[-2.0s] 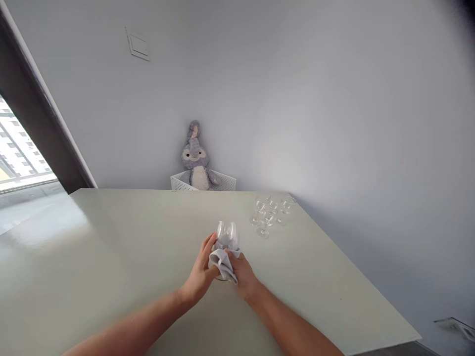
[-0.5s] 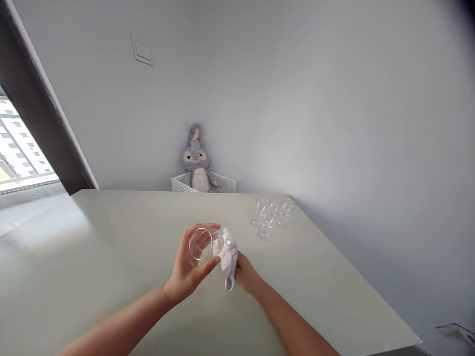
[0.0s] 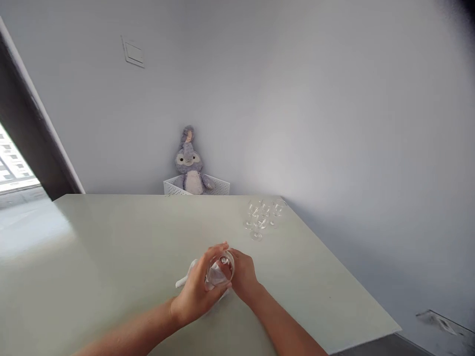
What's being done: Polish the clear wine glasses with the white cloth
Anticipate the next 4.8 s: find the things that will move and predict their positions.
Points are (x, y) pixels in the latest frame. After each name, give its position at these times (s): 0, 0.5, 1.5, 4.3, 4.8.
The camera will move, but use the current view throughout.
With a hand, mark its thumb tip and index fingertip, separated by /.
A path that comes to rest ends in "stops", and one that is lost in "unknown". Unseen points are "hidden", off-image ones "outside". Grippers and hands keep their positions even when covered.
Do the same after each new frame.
white cloth: (194, 277) (211, 284) (207, 282) (13, 259) (189, 265)
clear wine glass: (220, 269) (282, 230) (271, 222) stops
left hand: (225, 279)/(224, 246) (222, 278)/(229, 260) (208, 267)/(217, 248) (53, 258)/(36, 253) (196, 296)/(199, 267)
right hand: (222, 259)/(219, 258) (276, 233)/(276, 242) (207, 319)/(207, 292) unknown

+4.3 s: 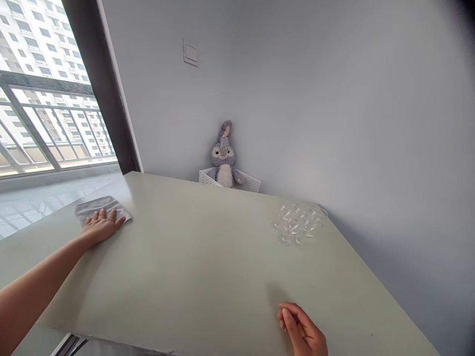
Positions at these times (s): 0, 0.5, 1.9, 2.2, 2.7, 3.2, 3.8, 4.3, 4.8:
white cloth: (102, 211) (216, 249) (335, 274) (337, 275) (327, 283) (269, 295) (268, 290) stops
clear wine glass: (281, 220) (281, 220) (284, 220) (254, 217) (181, 195) stops
clear wine glass: (292, 214) (292, 214) (292, 214) (292, 214) (292, 214) (292, 214) (261, 217) (239, 214) (220, 204)
clear wine glass: (287, 231) (287, 231) (287, 231) (287, 231) (287, 231) (287, 231) (287, 231) (297, 218) (286, 214)
left hand: (123, 215)/(114, 210) (220, 277)/(225, 253) (292, 234)/(289, 231) (256, 221)/(255, 220) (191, 202)/(189, 201) (182, 205)/(175, 199) (208, 222)/(209, 213) (236, 235)/(241, 227) (219, 218)/(224, 211)

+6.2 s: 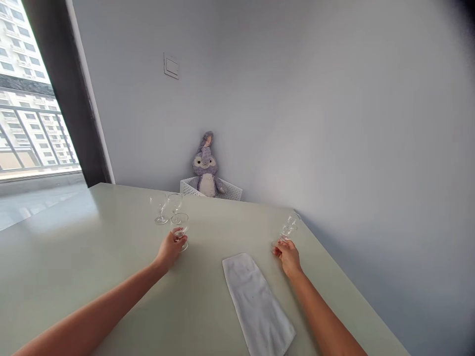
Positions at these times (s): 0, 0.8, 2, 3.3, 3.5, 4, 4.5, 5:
white cloth: (257, 305) (257, 305) (257, 305) (257, 305) (257, 305) (246, 292) (221, 260) (248, 217)
clear wine glass: (284, 236) (193, 227) (172, 219) stops
clear wine glass: (180, 230) (151, 220) stops
clear wine glass: (291, 226) (291, 226) (291, 226) (187, 241) (166, 237) (158, 233) stops
left hand: (187, 236)/(182, 229) (157, 233)/(159, 228) (142, 233)/(132, 226) (191, 245)/(190, 242) (175, 240)/(175, 239) (156, 240)/(153, 233) (200, 253)/(202, 244) (198, 251)/(200, 248)
right hand: (277, 243)/(283, 240) (187, 237)/(187, 236) (256, 230)/(259, 227) (225, 262)/(215, 259) (249, 275)/(242, 277) (245, 309)/(236, 291) (207, 276)/(204, 252) (239, 220)/(240, 213)

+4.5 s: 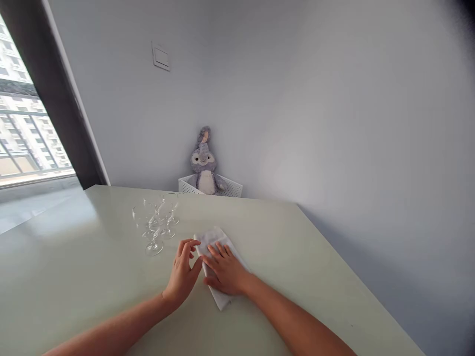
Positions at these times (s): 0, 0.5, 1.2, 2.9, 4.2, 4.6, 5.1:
white cloth: (220, 263) (250, 213) (334, 263) (239, 272) (273, 271) (230, 287) (252, 295)
clear wine glass: (168, 222) (168, 222) (168, 222) (168, 223) (220, 241) (226, 252) (239, 257)
left hand: (198, 257)/(199, 246) (197, 254)/(198, 250) (197, 255)/(201, 254) (181, 230)/(162, 221) (218, 242)/(213, 232) (219, 248)/(221, 242) (234, 262)/(236, 246)
right hand: (206, 281)/(203, 254) (239, 218)/(241, 211) (319, 259)/(321, 249) (227, 274)/(221, 257) (268, 244)/(260, 245) (227, 273)/(223, 259) (243, 265)/(242, 268)

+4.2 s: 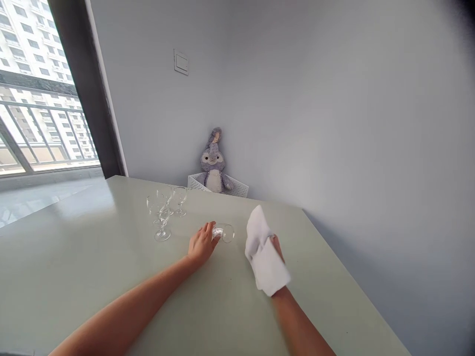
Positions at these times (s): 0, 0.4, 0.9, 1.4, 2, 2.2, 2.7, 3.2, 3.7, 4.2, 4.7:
white cloth: (264, 253) (225, 265) (243, 271) (243, 264) (235, 268) (234, 269) (235, 261) (234, 254) (244, 264) (240, 249) (223, 271)
clear wine glass: (222, 233) (227, 243) (238, 248) (240, 251) (234, 252) (234, 254) (220, 263) (230, 249) (235, 252) (235, 248) (243, 245)
left hand: (220, 234)/(217, 225) (221, 240)/(223, 234) (233, 253)/(237, 239) (226, 248)/(238, 238) (217, 253)/(226, 246) (217, 250)/(225, 246) (212, 262)/(216, 270) (223, 248)/(221, 248) (228, 258)/(237, 249) (225, 256)/(232, 242) unknown
right hand: (267, 239)/(259, 239) (226, 261)/(224, 249) (242, 255)/(240, 259) (246, 247)/(238, 251) (241, 251)/(234, 256) (239, 254)/(233, 260) (236, 268)/(224, 260) (235, 265)/(232, 252) (252, 240)/(245, 253) (254, 244)/(240, 247) (235, 259)/(228, 262)

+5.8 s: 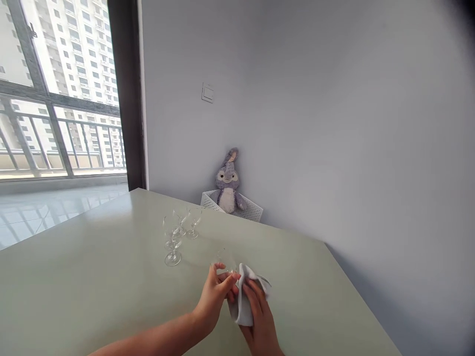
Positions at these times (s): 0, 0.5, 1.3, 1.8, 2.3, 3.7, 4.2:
white cloth: (247, 294) (235, 300) (244, 320) (244, 320) (244, 320) (241, 269) (236, 283)
clear wine glass: (226, 270) (226, 257) (290, 261) (323, 262) stops
clear wine glass: (194, 222) (194, 222) (194, 222) (194, 222) (194, 224) (235, 256) (243, 263)
left hand: (235, 269)/(227, 267) (234, 260)/(223, 251) (232, 284)/(234, 265) (215, 269)/(217, 262) (201, 230)/(185, 224) (232, 259)/(236, 260) (233, 260)/(241, 253)
right hand: (242, 314)/(246, 285) (237, 323)/(239, 291) (283, 263)/(281, 262) (314, 267)/(313, 271) (280, 287)/(276, 288) (247, 267)/(254, 246) (243, 271)/(239, 263)

